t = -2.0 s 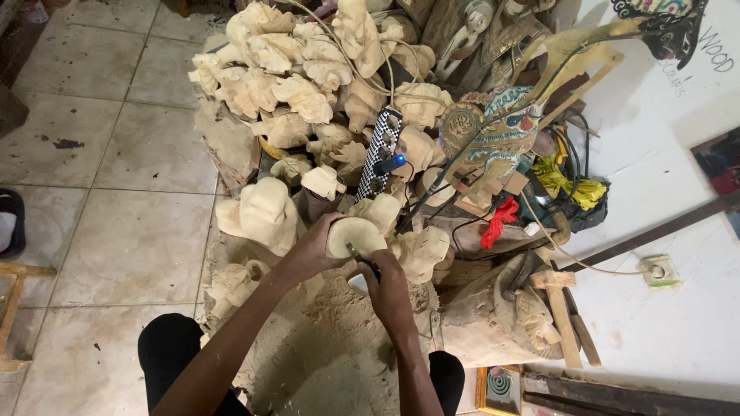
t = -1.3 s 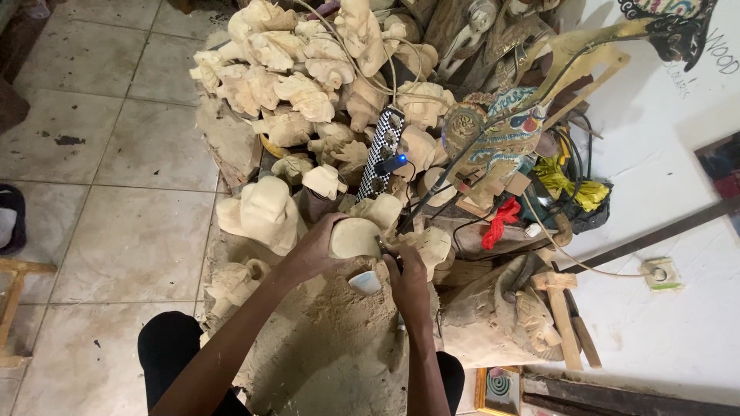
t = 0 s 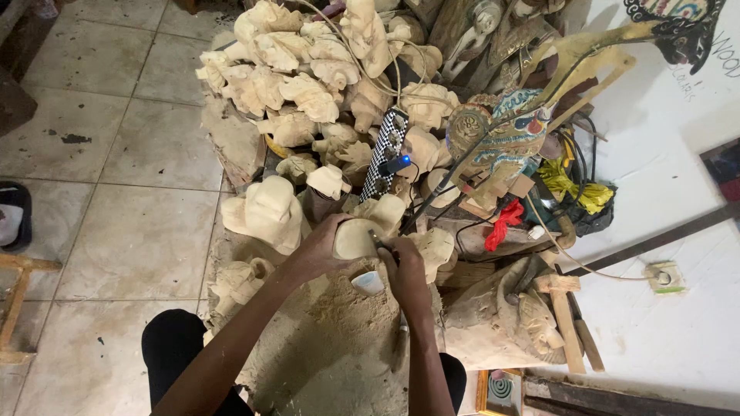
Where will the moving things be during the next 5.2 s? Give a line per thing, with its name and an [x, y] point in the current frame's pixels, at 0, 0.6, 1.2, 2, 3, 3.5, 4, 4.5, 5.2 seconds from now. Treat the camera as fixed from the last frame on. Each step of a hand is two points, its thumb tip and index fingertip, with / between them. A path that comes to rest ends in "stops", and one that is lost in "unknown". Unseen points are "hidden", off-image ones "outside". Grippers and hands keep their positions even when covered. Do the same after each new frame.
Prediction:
small dark-handled carving knife: [380, 245] [381, 244] [376, 244] [393, 242] [375, 239] [367, 246] [393, 243] [363, 248] [371, 245]
right hand: [380, 247]/[383, 244] [381, 247]/[383, 245] [376, 246]/[378, 244] [389, 242]/[390, 239] [374, 243]/[375, 243] [362, 248]/[363, 245] [391, 243]/[393, 240] [358, 250]/[359, 246] [369, 249]/[373, 246]

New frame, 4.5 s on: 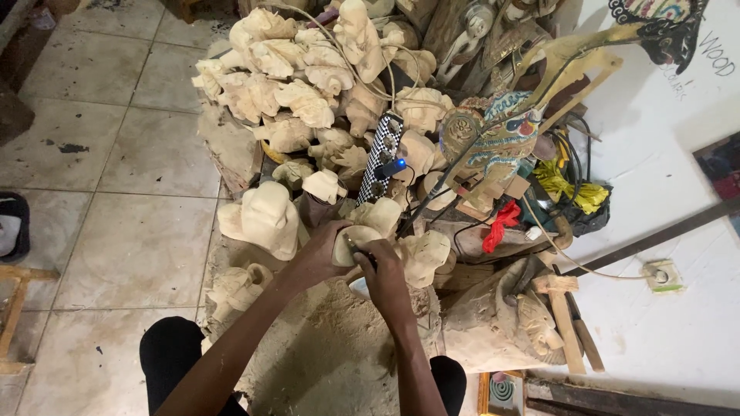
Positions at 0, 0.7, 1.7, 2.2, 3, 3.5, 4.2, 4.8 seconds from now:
small dark-handled carving knife: [358, 251] [366, 248] [366, 258] [366, 264] [395, 262] [394, 263] [375, 263] [358, 262]
left hand: [362, 264]/[353, 219] [362, 263]/[356, 218] [357, 264]/[351, 219] [356, 265]/[348, 219] [357, 260]/[346, 217] [350, 259]/[339, 216] stops
right hand: [353, 253]/[354, 249] [364, 252]/[368, 249] [364, 261]/[368, 259] [360, 265]/[361, 261] [393, 263]/[395, 258] [392, 264]/[395, 258] [372, 267]/[375, 264] [355, 263]/[357, 262]

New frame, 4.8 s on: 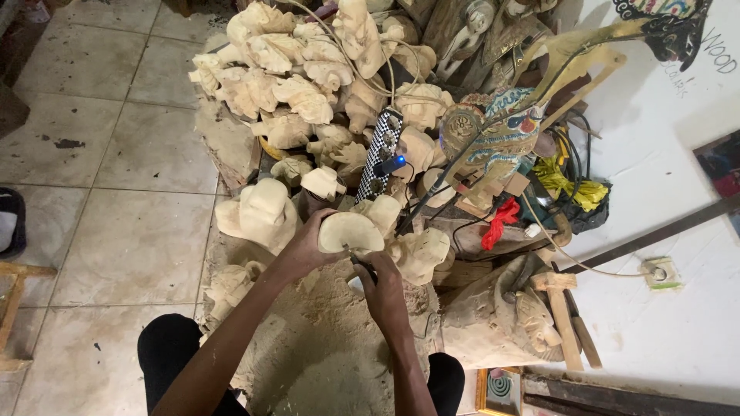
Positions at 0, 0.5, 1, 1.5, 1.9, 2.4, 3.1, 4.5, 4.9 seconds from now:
small dark-handled carving knife: [357, 260] [370, 258] [386, 255] [381, 257] [362, 259] [359, 261] [369, 257] [358, 254] [358, 255]
right hand: [354, 261]/[356, 259] [365, 262]/[369, 257] [385, 258]/[387, 254] [377, 260]/[381, 257] [358, 261]/[361, 258] [355, 265]/[358, 260] [366, 263]/[369, 258] [356, 258]/[359, 253] [353, 258]/[358, 253]

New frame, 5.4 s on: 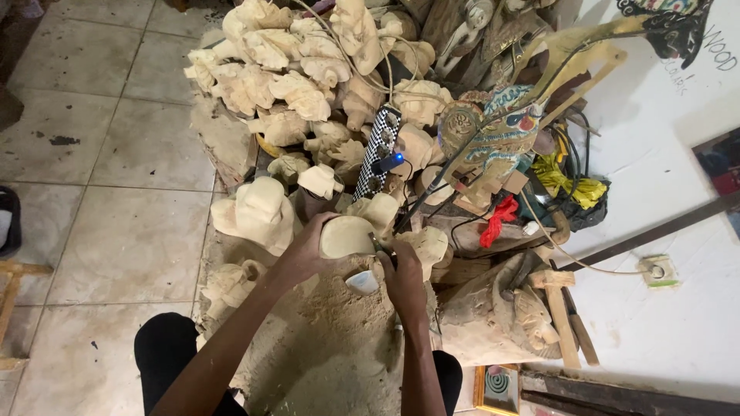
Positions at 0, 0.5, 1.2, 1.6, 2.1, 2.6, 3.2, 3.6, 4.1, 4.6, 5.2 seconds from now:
small dark-handled carving knife: [382, 246] [379, 243] [370, 237] [360, 238] [380, 236] [362, 247] [350, 264] [354, 261] [358, 256] [351, 258] [358, 253]
right hand: [380, 251]/[383, 245] [376, 244]/[380, 241] [370, 238]/[371, 235] [355, 242]/[359, 241] [376, 236]/[378, 233] [362, 251]/[365, 248] [347, 267]/[349, 264] [350, 265]/[353, 263] [352, 259]/[355, 256] [345, 268]/[351, 263] [351, 260]/[356, 255]

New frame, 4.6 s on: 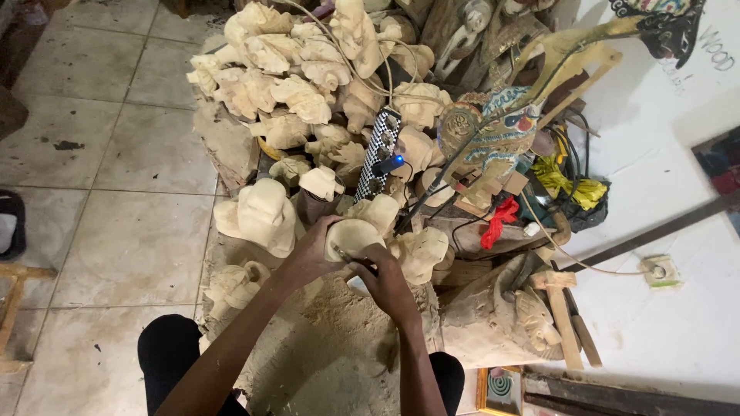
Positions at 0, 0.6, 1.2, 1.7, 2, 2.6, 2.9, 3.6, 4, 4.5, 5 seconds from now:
small dark-handled carving knife: [351, 258] [358, 253] [367, 239] [375, 235] [369, 237] [372, 235] [365, 239] stops
right hand: [345, 267]/[351, 262] [351, 259]/[356, 254] [367, 240]/[368, 239] [371, 238]/[373, 237] [367, 241]/[371, 240] [369, 237]/[371, 235] [364, 241]/[366, 238] [369, 236]/[371, 235] [364, 242]/[368, 241] [371, 238]/[373, 239] [364, 245]/[368, 243]

